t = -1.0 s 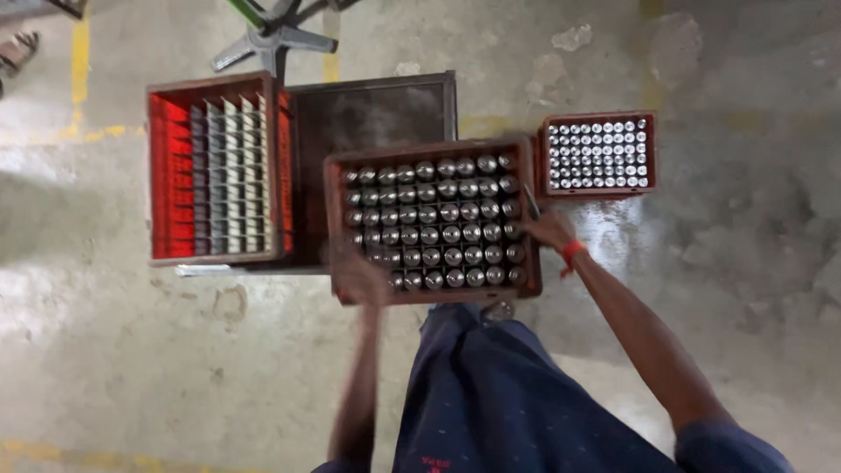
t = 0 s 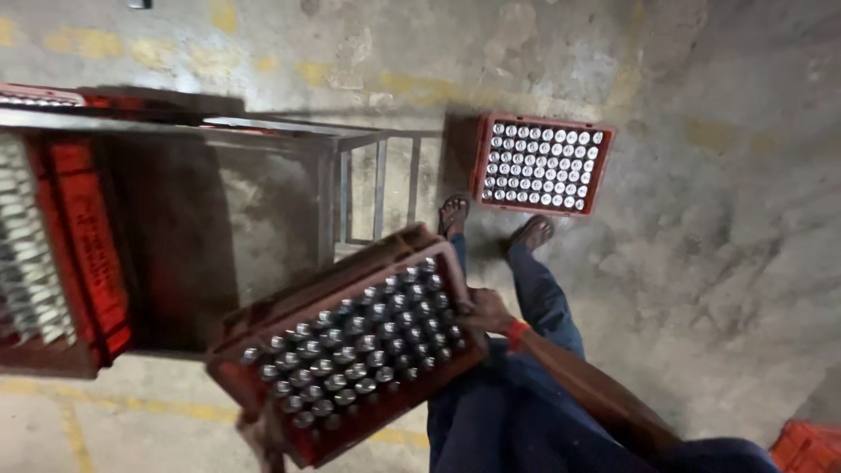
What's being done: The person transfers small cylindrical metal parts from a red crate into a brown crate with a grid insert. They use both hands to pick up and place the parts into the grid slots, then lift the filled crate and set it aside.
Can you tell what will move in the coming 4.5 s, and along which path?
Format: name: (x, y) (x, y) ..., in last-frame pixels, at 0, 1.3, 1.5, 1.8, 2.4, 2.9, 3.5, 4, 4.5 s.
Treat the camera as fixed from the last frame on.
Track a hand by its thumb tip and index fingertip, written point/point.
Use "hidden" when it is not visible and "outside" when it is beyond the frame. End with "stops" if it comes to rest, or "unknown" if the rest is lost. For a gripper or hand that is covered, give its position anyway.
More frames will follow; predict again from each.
brown crate filled with metal cylinders: (348, 348) (564, 170) (556, 181) stops
red-brown crate with empty grid insert: (46, 250) (46, 250) (46, 250) (46, 250) (46, 250) (46, 250) (132, 227) (258, 247) (251, 250)
thin metal hand tool: hidden (637, 192) hidden hidden hidden (259, 289) (249, 220) (382, 248) (367, 249)
left hand: (269, 385)/(268, 386) (506, 182)/(477, 174) (499, 238)/(471, 230) (450, 338)/(441, 336) (288, 417)/(301, 369) (201, 406)/(175, 403) (126, 355)/(93, 351) (212, 289)/(192, 266) (203, 287)/(179, 264)
right hand: (447, 319)/(458, 300) (616, 177)/(621, 186) (607, 214)/(595, 230) (549, 273)/(566, 280) (361, 380)/(373, 376) (219, 302)/(242, 313) (220, 238)/(248, 204) (356, 254)/(380, 247) (347, 253)/(368, 242)

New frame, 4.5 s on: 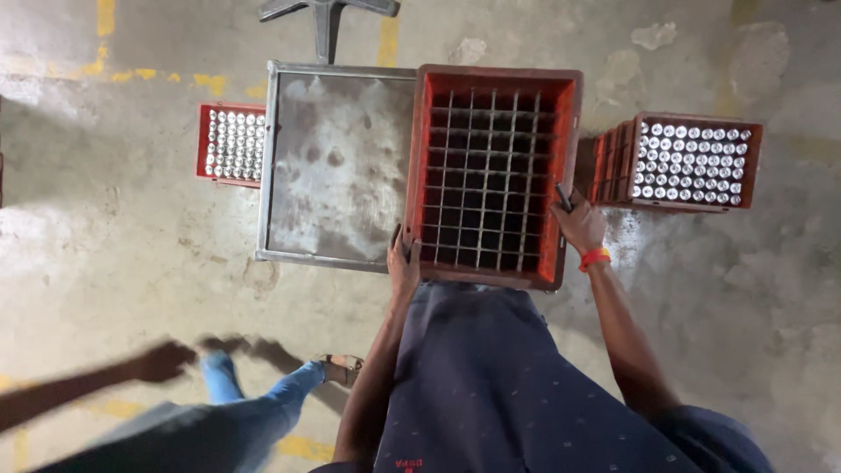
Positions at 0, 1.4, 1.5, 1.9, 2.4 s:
red-brown crate with empty grid insert: (491, 177) (463, 179) stops
thin metal hand tool: (562, 197) (278, 295) (280, 265) (326, 268) (386, 288)
left hand: (418, 232)/(398, 214) (191, 299)/(211, 274) (201, 290)/(213, 279) (223, 294)/(231, 296) (251, 272)/(259, 271)
right hand: (546, 200)/(559, 194) (273, 302)/(280, 293) (268, 279)/(284, 277) (316, 268)/(329, 264) (373, 296)/(382, 295)

